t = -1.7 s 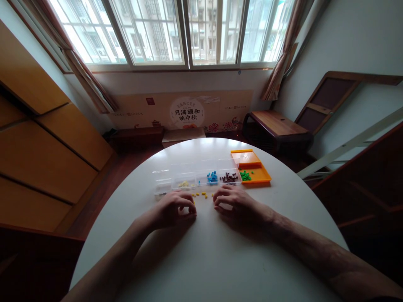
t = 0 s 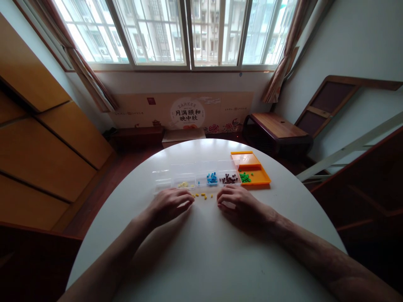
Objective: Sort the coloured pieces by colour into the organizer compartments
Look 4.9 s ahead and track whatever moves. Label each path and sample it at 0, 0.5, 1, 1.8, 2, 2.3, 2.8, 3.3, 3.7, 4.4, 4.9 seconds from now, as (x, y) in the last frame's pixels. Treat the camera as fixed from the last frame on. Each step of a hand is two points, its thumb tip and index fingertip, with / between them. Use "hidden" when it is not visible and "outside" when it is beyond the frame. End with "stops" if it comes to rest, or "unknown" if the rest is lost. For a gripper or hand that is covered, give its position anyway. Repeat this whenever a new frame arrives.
small yellow piece: (193, 201) (163, 182) hidden hidden hidden hidden hidden hidden hidden hidden hidden
small yellow piece: (192, 196) (192, 196) (192, 196) (191, 197) (190, 197) (186, 193) (162, 184) hidden hidden hidden hidden
small yellow piece: (193, 197) (193, 197) (193, 197) (193, 197) (193, 197) (193, 197) (193, 197) (193, 197) (192, 198) (182, 183) hidden
left hand: (190, 201)/(192, 203) (161, 183)/(160, 182) (177, 190)/(177, 191) (189, 198)/(188, 198) (188, 197)/(188, 200) (183, 193)/(184, 195) (161, 183)/(160, 184) (172, 188)/(172, 188) (189, 198)/(191, 197) (180, 182)/(179, 184) (193, 197)/(194, 194)

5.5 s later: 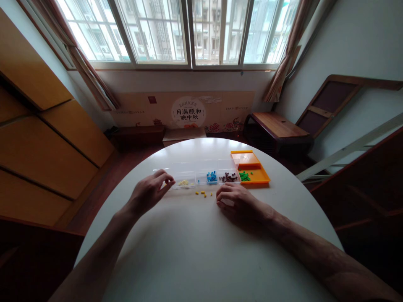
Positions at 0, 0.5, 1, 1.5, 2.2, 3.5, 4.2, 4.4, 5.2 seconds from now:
small yellow piece: (174, 181) (163, 180) hidden hidden hidden hidden hidden hidden hidden
small yellow piece: (197, 193) (197, 193) (197, 193) (196, 194) (177, 184) hidden hidden hidden hidden
small yellow piece: (203, 193) (203, 193) (203, 193) (203, 193) (203, 193) (203, 193) (179, 183) (166, 179) hidden
left hand: (173, 182)/(172, 183) (162, 181)/(161, 183) (186, 190)/(185, 190) (193, 195)/(193, 198) (176, 184)/(175, 185) (199, 199)/(203, 193) (178, 184)/(177, 185) (165, 181)/(164, 181) (168, 180)/(167, 181)

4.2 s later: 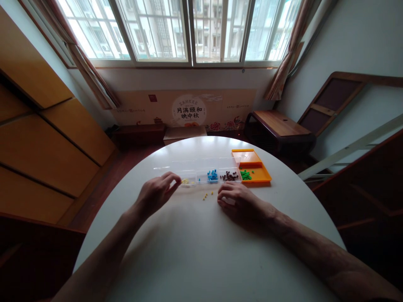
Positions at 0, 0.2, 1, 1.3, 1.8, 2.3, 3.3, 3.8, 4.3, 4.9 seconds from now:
small yellow piece: (180, 181) (167, 178) hidden hidden hidden hidden hidden hidden hidden hidden
small yellow piece: (203, 199) (203, 199) (203, 199) (203, 199) (203, 200) (166, 180) hidden hidden hidden hidden
small yellow piece: (205, 195) (205, 195) (205, 195) (205, 195) (205, 195) (205, 195) (207, 202) (173, 186) (161, 183) hidden
left hand: (179, 182)/(178, 184) (165, 179)/(165, 180) (169, 179)/(168, 180) (202, 201)/(200, 198) (202, 199)/(200, 201) (164, 180)/(162, 182) (204, 202)/(205, 204) (172, 184)/(170, 185) (161, 183)/(161, 184) (207, 205)/(206, 204)
right hand: (220, 201)/(221, 205) (220, 201)/(221, 205) (220, 202)/(221, 205) (219, 202)/(220, 204) (220, 202)/(220, 205) (220, 202)/(221, 205) (219, 202)/(220, 205) (220, 201)/(214, 196) (219, 198)/(216, 198) (218, 199)/(220, 199)

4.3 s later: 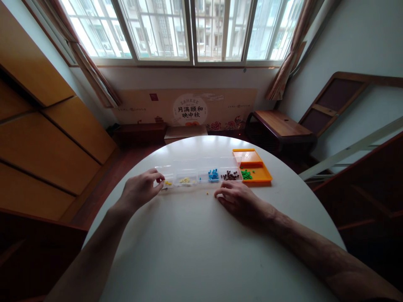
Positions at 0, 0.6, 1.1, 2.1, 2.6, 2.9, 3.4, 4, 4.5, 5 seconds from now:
small yellow piece: (215, 195) (217, 197) (216, 201) (166, 178) hidden hidden hidden hidden hidden hidden
small yellow piece: (207, 194) (207, 194) (207, 194) (207, 194) (207, 194) (207, 194) (207, 194) (207, 195) (210, 204) (200, 204)
left hand: (163, 181)/(162, 183) (208, 203)/(207, 203) (215, 203)/(216, 204) (164, 179)/(165, 178) (209, 202)/(210, 202) (214, 205)/(216, 206) (213, 207)/(215, 208) (164, 177)/(165, 178) (156, 183)/(156, 184) (191, 212)/(193, 211)
right hand: (220, 197)/(216, 197) (219, 197)/(220, 198) (218, 202)/(218, 202) (219, 198)/(218, 201) (219, 200)/(217, 200) (218, 203)/(217, 204) (216, 209)/(215, 206) (215, 208)/(205, 198) (213, 206)/(211, 210) (203, 207)/(201, 208)

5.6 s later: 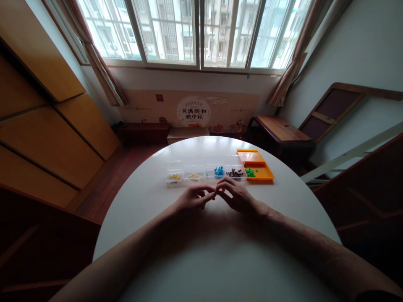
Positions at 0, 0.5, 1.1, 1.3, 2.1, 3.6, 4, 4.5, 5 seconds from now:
small yellow piece: (216, 192) (208, 180) (179, 170) hidden hidden hidden hidden hidden hidden
left hand: (217, 195)/(218, 195) (207, 181)/(207, 182) (178, 172)/(178, 172) (179, 173)/(182, 170) (219, 209)/(227, 193) (223, 205)/(229, 193) (223, 204)/(228, 193) stops
right hand: (218, 193)/(216, 193) (225, 195)/(226, 196) (226, 197)/(225, 198) (228, 196)/(226, 197) (240, 195)/(233, 189) (245, 174)/(248, 150) (240, 173)/(240, 150) (245, 176)/(238, 162) (245, 181)/(238, 167)

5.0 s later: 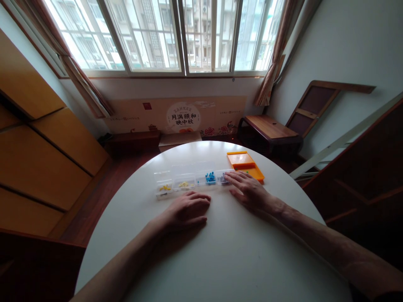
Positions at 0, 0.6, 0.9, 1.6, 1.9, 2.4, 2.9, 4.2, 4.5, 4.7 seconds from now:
orange hinged plastic case: (245, 167) (245, 167) (245, 167) (245, 166) (245, 167) (248, 171) (254, 183) (263, 182) (256, 176) (253, 174)
right hand: (232, 190)/(223, 176) (231, 194)/(223, 177) (232, 193)/(222, 178) (244, 154)/(238, 149) (242, 153)/(239, 152) (244, 149)/(241, 150) (265, 166)/(256, 163) (261, 191)/(266, 174) (250, 182)/(259, 171) (245, 179)/(255, 165)

